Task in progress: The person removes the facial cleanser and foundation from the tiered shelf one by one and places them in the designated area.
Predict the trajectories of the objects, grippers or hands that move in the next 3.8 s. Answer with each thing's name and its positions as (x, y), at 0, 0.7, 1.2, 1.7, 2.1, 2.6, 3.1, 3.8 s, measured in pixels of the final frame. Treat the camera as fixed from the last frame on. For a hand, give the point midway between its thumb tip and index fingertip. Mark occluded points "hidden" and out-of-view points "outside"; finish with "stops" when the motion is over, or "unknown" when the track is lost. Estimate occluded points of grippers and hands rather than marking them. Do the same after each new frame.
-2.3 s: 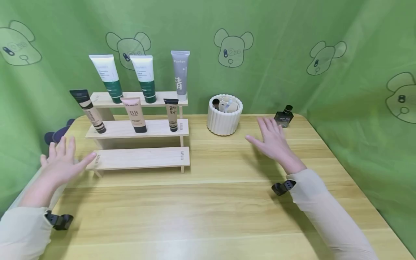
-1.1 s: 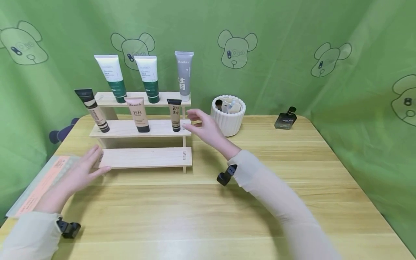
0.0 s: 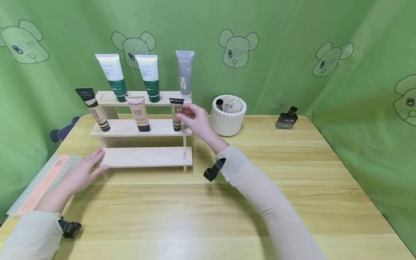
small beige foundation tube with black cap: (177, 114) (196, 123) (212, 149) (214, 153) stops
right hand: (189, 112) (209, 120) (223, 144) (225, 149) (225, 150) (227, 150) (229, 149) (226, 128)

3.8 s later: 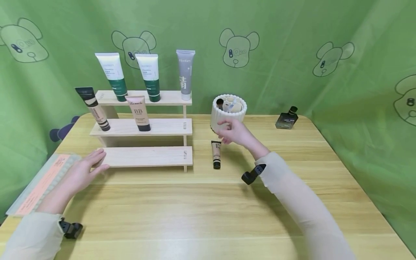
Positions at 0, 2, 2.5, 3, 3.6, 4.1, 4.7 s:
pink BB cream tube: (139, 113) (139, 114) (150, 117) (188, 127) (229, 142) (236, 152) (238, 155)
right hand: (226, 128) (155, 111) (166, 114) (203, 125) (242, 140) (248, 148) (250, 150)

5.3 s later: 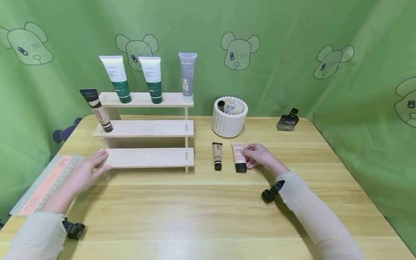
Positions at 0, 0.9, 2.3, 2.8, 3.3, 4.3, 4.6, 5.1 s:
black and beige striped foundation tube: (98, 111) (98, 111) (98, 111) (98, 111) (98, 111) (104, 111) (119, 112) (168, 111)
right hand: (252, 152) (244, 135) (150, 113) (119, 91) (107, 89) (119, 94) (135, 95) (186, 94)

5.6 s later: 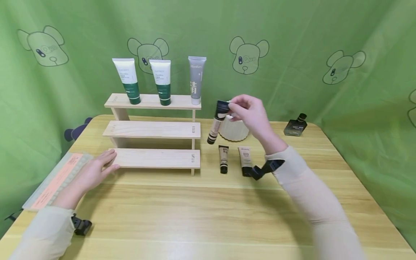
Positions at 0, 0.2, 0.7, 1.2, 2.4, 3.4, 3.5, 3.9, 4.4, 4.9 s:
black and beige striped foundation tube: (218, 123) (234, 131) (265, 148) (275, 164) (269, 163) (269, 167) stops
right hand: (239, 106) (256, 113) (282, 128) (287, 145) (277, 147) (282, 128) (282, 122) (267, 96) (232, 80) (213, 76)

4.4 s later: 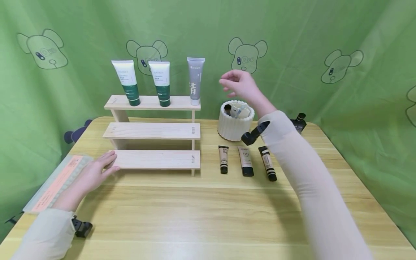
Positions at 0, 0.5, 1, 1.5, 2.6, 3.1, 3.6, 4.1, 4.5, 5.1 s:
gray facial cleanser tube: (196, 81) (196, 81) (196, 81) (198, 82) (221, 146) (223, 184) (223, 201) (224, 202) stops
right hand: (231, 81) (212, 77) (208, 77) (210, 78) (235, 141) (235, 175) (234, 190) (235, 191) stops

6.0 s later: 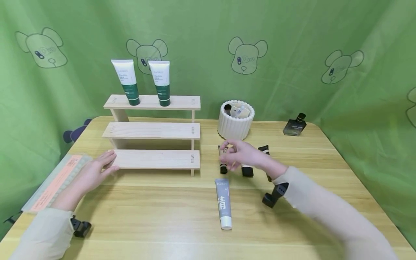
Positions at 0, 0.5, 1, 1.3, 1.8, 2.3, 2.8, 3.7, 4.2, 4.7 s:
white and green cleanser tube: (161, 83) (161, 83) (161, 83) (161, 83) (161, 83) (163, 84) (171, 86) (217, 134) (236, 164) (241, 190)
right hand: (230, 154) (212, 121) (194, 95) (186, 81) (176, 78) (176, 80) (185, 83) (230, 130) (248, 158) (255, 182)

